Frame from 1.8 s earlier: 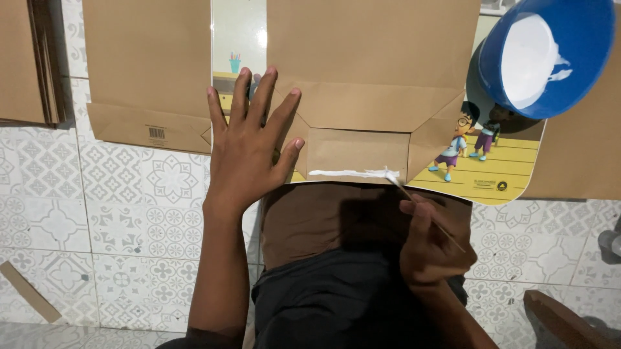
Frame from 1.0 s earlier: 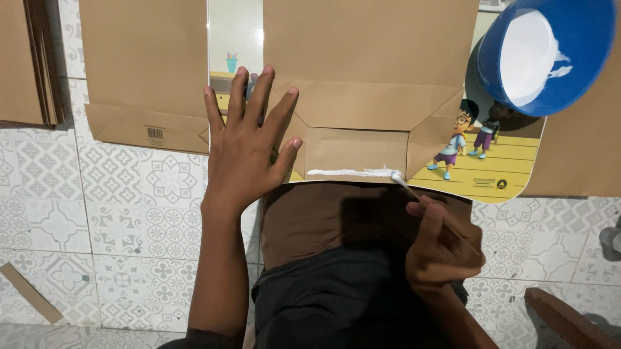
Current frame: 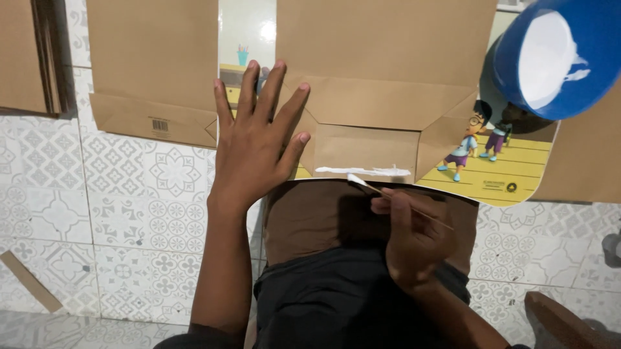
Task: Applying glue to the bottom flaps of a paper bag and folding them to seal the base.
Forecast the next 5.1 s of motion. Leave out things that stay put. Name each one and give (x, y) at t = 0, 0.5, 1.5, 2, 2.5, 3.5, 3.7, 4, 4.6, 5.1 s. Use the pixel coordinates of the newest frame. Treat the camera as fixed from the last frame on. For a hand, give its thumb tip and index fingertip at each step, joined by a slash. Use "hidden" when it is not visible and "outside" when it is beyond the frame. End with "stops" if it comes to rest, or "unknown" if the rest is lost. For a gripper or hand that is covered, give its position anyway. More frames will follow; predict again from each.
thin wooden glue stick with white tip: (401, 203) (367, 192) (412, 201) (430, 200) (429, 199) (499, 183) (507, 178) (511, 174) (499, 182) (490, 182)
left hand: (307, 132)/(304, 85) (306, 133)/(304, 86) (306, 133)/(304, 87) (307, 132)/(304, 85) (307, 132)/(303, 85) (302, 126)/(298, 77) (313, 130)/(306, 81) (420, 189)/(429, 128) (434, 182)/(442, 133) (426, 183)/(439, 134)
right hand: (396, 198)/(403, 195) (358, 188)/(362, 183) (412, 190)/(406, 193) (432, 192)/(433, 193) (431, 192)/(434, 194) (517, 185)/(508, 179) (516, 177)/(509, 171) (516, 178)/(504, 169) (491, 181)/(490, 178) (472, 174)/(478, 176)

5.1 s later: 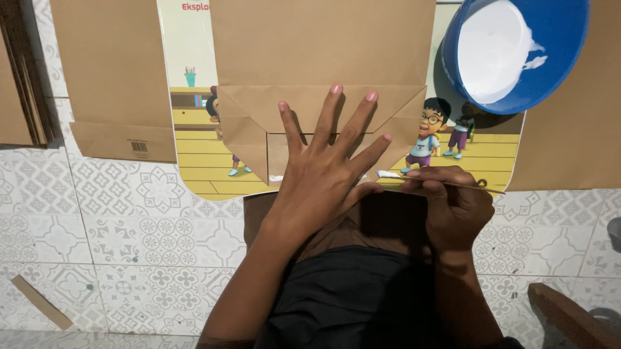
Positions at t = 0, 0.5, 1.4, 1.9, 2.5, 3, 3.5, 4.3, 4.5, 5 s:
thin wooden glue stick with white tip: (442, 182) (438, 180) (441, 178) (446, 176) (454, 172) (453, 174) (447, 183) (446, 189) (443, 187) (449, 180)
right hand: (425, 175)/(430, 176) (422, 172)/(426, 173) (429, 170)/(435, 171) (436, 165)/(437, 170) (445, 162)/(445, 162) (444, 165)/(444, 166) (436, 170)/(432, 171) (434, 176)/(427, 174) (429, 175)/(424, 175) (440, 167)/(439, 170)

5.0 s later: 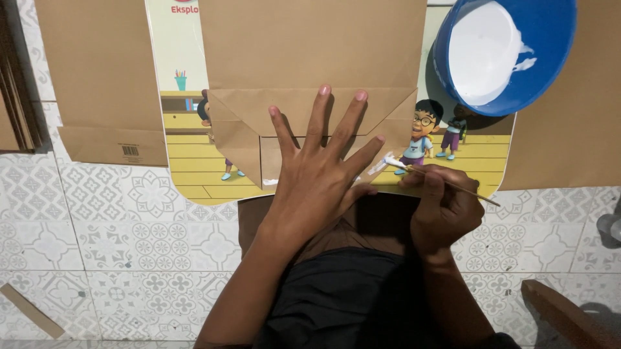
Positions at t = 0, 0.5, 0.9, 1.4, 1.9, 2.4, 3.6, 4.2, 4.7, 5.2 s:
thin wooden glue stick with white tip: (442, 181) (446, 179) (458, 187) (567, 94) (562, 93) (565, 85) (541, 87) (556, 75) (540, 85) (314, 156)
left hand: (371, 188)/(378, 139) (373, 188)/(379, 139) (372, 189)/(379, 140) (374, 190)/(379, 141) (376, 194)/(379, 141) (227, 146)/(216, 114) (219, 152)/(221, 121) (218, 150)/(220, 121) (222, 151)/(221, 122) (233, 164)/(224, 121)
right hand: (434, 169)/(433, 171) (439, 169)/(437, 169) (451, 178)/(452, 177) (552, 79)/(558, 78) (546, 77)/(548, 79) (584, 81)/(589, 82) (539, 75)/(544, 78) (565, 66)/(580, 66) (569, 89)/(559, 83) (300, 161)/(308, 153)

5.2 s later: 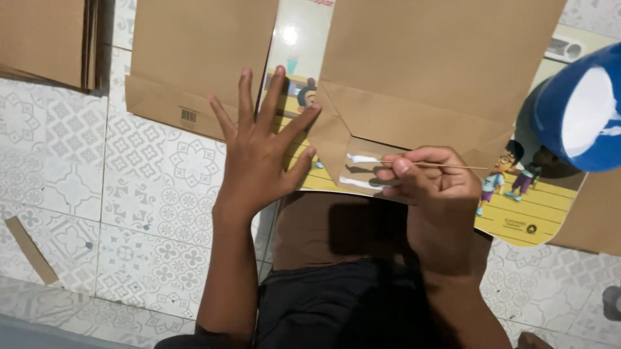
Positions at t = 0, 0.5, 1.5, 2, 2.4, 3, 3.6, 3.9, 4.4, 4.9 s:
thin wooden glue stick with white tip: (419, 164) (388, 158) (372, 159) (371, 159) (373, 161) (375, 164) (378, 166) (379, 171) (380, 175) (382, 178)
right hand: (403, 165)/(412, 159) (367, 160)/(374, 155) (353, 159)/(361, 156) (352, 160)/(360, 157) (354, 161)/(363, 158) (352, 163)/(359, 160) (354, 166)/(361, 160) (355, 170)/(362, 167) (353, 171)/(364, 168) (355, 176)/(366, 170)

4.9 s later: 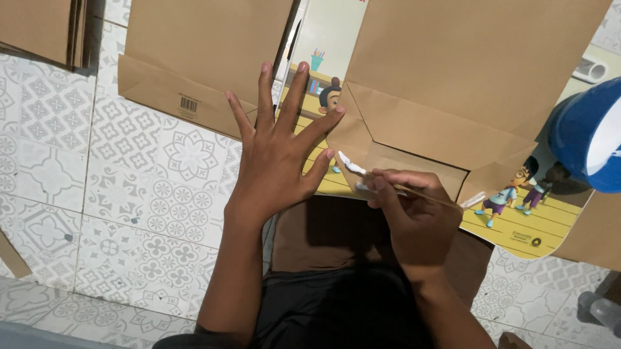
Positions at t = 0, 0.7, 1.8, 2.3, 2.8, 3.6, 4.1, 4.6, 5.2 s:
thin wooden glue stick with white tip: (406, 188) (400, 182) (402, 196) (408, 195) (402, 198) (409, 193) (407, 198) (437, 201) outside
right hand: (377, 184)/(388, 179) (375, 178)/(383, 173) (374, 189)/(386, 188) (381, 188)/(394, 187) (375, 192)/(387, 188) (383, 187)/(395, 184) (378, 192)/(390, 190) (415, 192)/(424, 192) outside

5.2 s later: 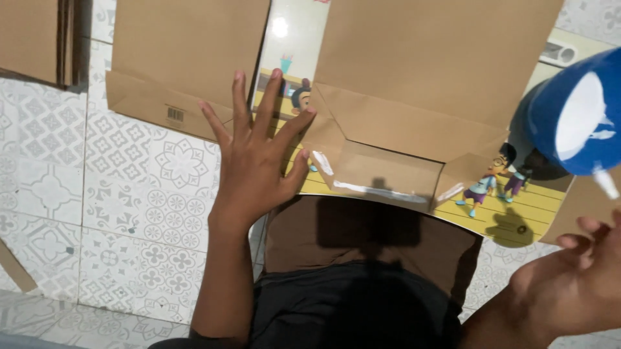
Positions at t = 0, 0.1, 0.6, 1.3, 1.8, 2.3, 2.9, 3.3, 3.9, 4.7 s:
thin wooden glue stick with white tip: (611, 193) outside outside (506, 218) (515, 216) (518, 214) (603, 246) (602, 184) (586, 174) (586, 174)
left hand: (305, 150)/(313, 113) (307, 150)/(313, 111) (312, 149)/(313, 113) (315, 147)/(315, 110) (317, 148)/(314, 111) (316, 149)/(315, 114) (315, 148)/(316, 112) (309, 152)/(315, 110) (315, 168)/(315, 112) (322, 177)/(321, 103)
right hand: outside outside outside (495, 208)/(502, 208) (504, 205)/(508, 204) (507, 203)/(511, 201) (598, 219)/(585, 225) (590, 165)/(602, 168) (610, 195)/outside (460, 223)/(456, 207)

